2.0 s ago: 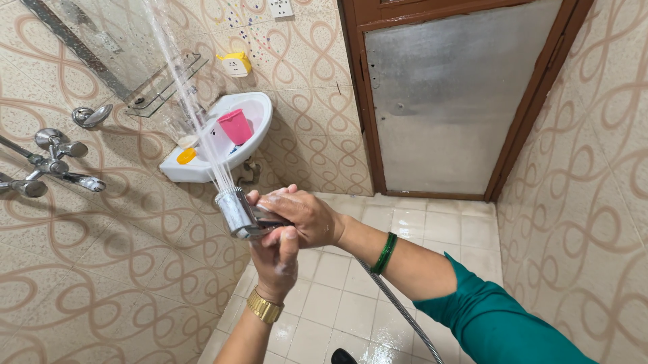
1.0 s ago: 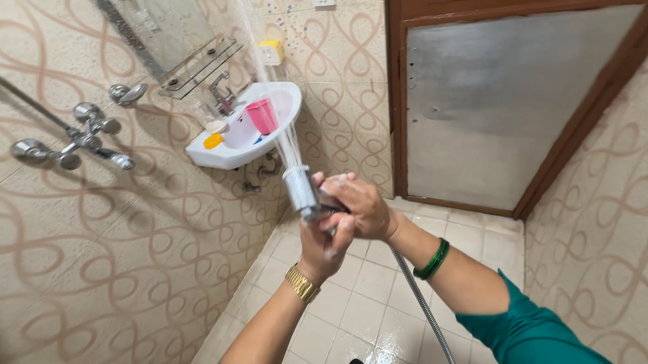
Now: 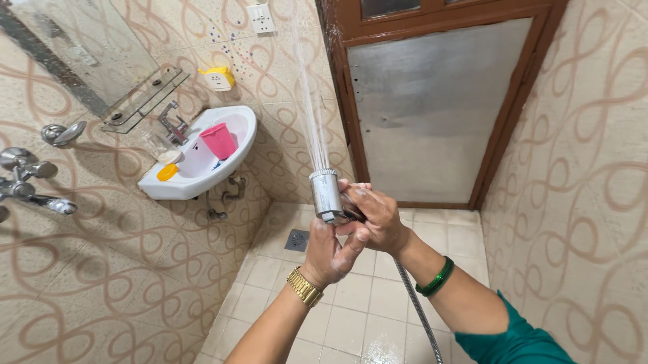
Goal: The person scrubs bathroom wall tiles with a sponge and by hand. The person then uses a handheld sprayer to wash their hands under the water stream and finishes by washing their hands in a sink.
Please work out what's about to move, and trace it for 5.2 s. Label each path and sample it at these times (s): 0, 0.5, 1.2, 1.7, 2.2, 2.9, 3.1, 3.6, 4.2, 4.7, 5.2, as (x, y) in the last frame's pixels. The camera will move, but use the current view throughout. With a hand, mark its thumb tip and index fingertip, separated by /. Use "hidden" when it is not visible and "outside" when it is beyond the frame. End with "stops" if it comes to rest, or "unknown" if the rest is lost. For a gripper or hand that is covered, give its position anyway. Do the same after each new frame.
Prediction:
chrome handheld sprayer with hose: (333, 204) (335, 212) (340, 225) (333, 228) (299, 245) (300, 253) (303, 248) (318, 238) (337, 238) (338, 242) (331, 246)
left hand: (370, 233)/(349, 179) (371, 242)/(355, 201) (372, 255)/(349, 211) (363, 256)/(341, 216) (334, 266)/(330, 251) (336, 273)/(333, 244) (338, 269)/(335, 258) (343, 257)/(328, 231) (360, 258)/(342, 225) (363, 269)/(346, 230) (356, 266)/(338, 235)
right hand: (335, 228)/(343, 193) (340, 238)/(344, 198) (343, 248)/(345, 215) (338, 246)/(339, 217) (309, 270)/(308, 233) (309, 280)/(309, 241) (312, 278)/(310, 239) (326, 256)/(322, 238) (342, 253)/(339, 231) (339, 261)/(343, 239) (338, 261)/(335, 242)

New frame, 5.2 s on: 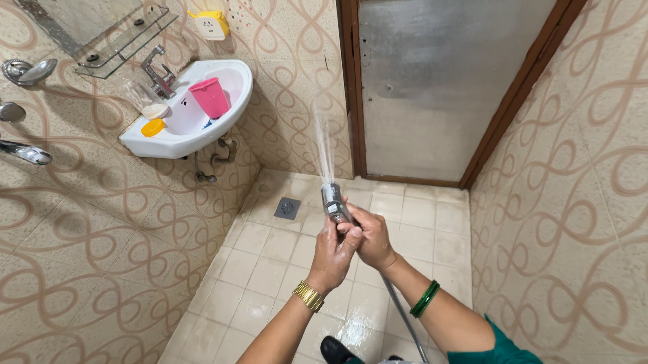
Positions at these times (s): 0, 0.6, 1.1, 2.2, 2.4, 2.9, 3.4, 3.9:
chrome handheld sprayer with hose: (335, 206) (321, 209) (275, 226) (201, 277) (216, 267) (249, 250) (265, 241) (277, 231)
left hand: (361, 228)/(343, 196) (346, 228)/(329, 200) (301, 239)/(284, 220) (239, 283)/(211, 261) (250, 279)/(234, 258) (279, 265)/(279, 254) (293, 260)/(298, 260) (305, 250)/(288, 223)
right hand: (340, 222)/(339, 203) (328, 225)/(326, 204) (284, 239)/(281, 226) (218, 297)/(213, 277) (228, 288)/(223, 267) (259, 269)/(255, 246) (272, 262)/(271, 237) (285, 252)/(282, 232)

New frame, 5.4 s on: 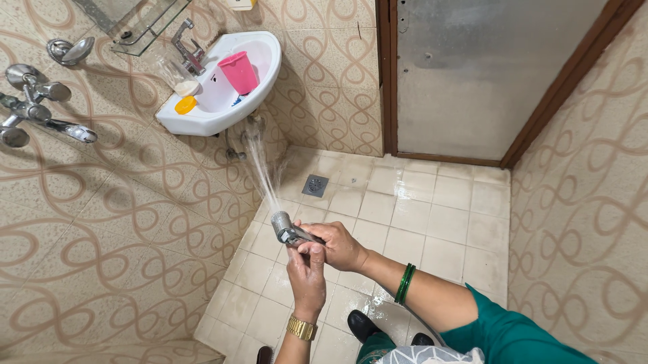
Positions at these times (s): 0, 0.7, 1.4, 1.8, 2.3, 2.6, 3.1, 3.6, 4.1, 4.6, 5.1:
chrome handheld sprayer with hose: (289, 232) (263, 218) (235, 246) (225, 257) (228, 255) (237, 256) (229, 292) (220, 304) (209, 321) (191, 350) (199, 361)
left hand: (318, 243)/(299, 225) (295, 230)/(274, 211) (267, 253)/(245, 237) (257, 265)/(236, 249) (260, 261)/(237, 243) (267, 263)/(248, 245) (262, 304)/(237, 264) (251, 314)/(227, 272) (246, 329)/(224, 283) (227, 354)/(206, 307) outside/(214, 321)
right hand: (299, 249)/(294, 230) (276, 235)/(270, 218) (251, 262)/(247, 252) (240, 275)/(233, 259) (243, 273)/(237, 253) (248, 272)/(242, 252) (248, 316)/(235, 273) (241, 327)/(222, 285) (232, 346)/(208, 303) outside/(194, 325) outside/(206, 337)

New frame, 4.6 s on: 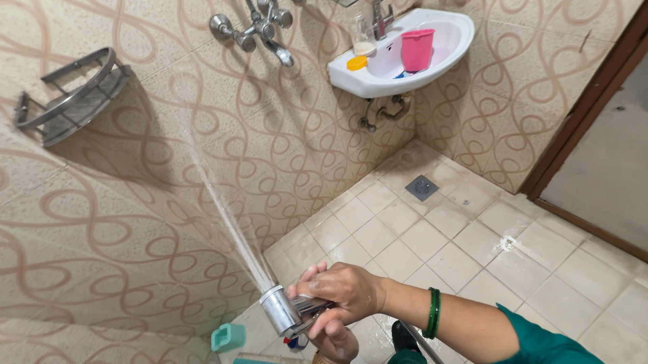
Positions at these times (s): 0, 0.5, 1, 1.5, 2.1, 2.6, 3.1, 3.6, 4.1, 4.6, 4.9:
chrome handheld sprayer with hose: (290, 313) (286, 325) (297, 302) (302, 297) (288, 329) (294, 352) outside outside outside outside (301, 343)
left hand: (326, 329)/(299, 277) (306, 334)/(296, 291) (329, 319)/(328, 292) (333, 315)/(312, 277) (328, 342)/(290, 297) (325, 362)/(293, 317) outside/(280, 348) outside/(280, 353) outside/(278, 349) outside/(282, 345) (344, 341)/(295, 310)
right hand: (321, 339)/(297, 291) (319, 349)/(296, 304) (318, 328)/(301, 287) (319, 325)/(307, 285) (318, 354)/(299, 310) outside/(304, 321) outside/(285, 354) outside/(286, 360) outside/(287, 358) outside/(296, 350) (339, 355)/(305, 320)

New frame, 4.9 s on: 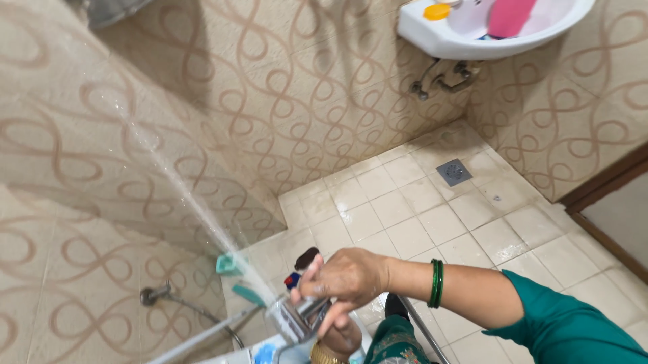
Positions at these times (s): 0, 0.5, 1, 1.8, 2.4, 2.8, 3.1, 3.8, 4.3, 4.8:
chrome handheld sprayer with hose: (297, 318) (307, 289) (297, 273) (299, 259) (315, 229) (324, 221) (326, 216) (324, 226) (334, 214) (325, 220)
left hand: (339, 324)/(294, 286) (348, 294)/(325, 248) (338, 278)/(341, 262) (339, 266)/(333, 257) (358, 242)/(321, 227) (363, 238)/(331, 218) (357, 241)/(346, 224) (351, 248)/(357, 245) (359, 241)/(359, 237) (358, 241)/(335, 225)
right hand: (332, 336)/(304, 298) (338, 310)/(312, 269) (323, 293)/(298, 261) (318, 277)/(301, 255) (332, 244)/(322, 239) (337, 237)/(328, 230) (333, 239)/(331, 221) (332, 251)/(328, 249) (337, 237)/(338, 226) (330, 239)/(327, 228)

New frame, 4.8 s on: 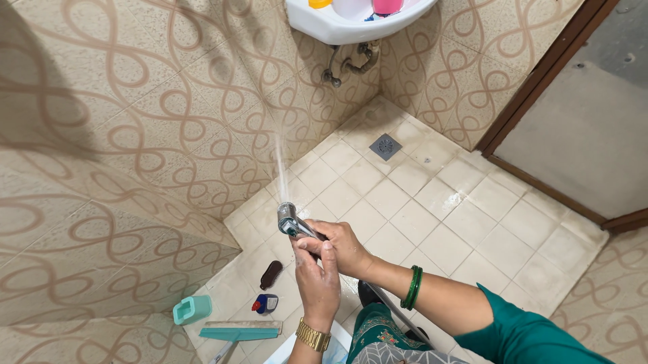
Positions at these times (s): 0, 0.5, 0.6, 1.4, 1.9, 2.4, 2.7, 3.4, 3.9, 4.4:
chrome handheld sprayer with hose: (294, 223) (293, 223) (293, 223) (288, 251) (291, 241) (304, 222) (312, 219) (430, 194) (535, 165) (614, 199)
left hand: (328, 243)/(304, 226) (329, 243)/(303, 223) (330, 243)/(303, 223) (334, 266)/(312, 240) (333, 257)/(330, 254) (340, 245)/(327, 233) (346, 242)/(331, 228) (438, 211)/(435, 192) (498, 149)/(519, 147) (583, 186)/(620, 185)
right hand: (300, 243)/(296, 232) (300, 244)/(301, 233) (301, 245)/(301, 232) (304, 281)/(297, 240) (302, 269)/(303, 258) (309, 248)/(310, 226) (318, 243)/(318, 224) (426, 222)/(427, 201) (511, 184)/(524, 174) (578, 204)/(592, 200)

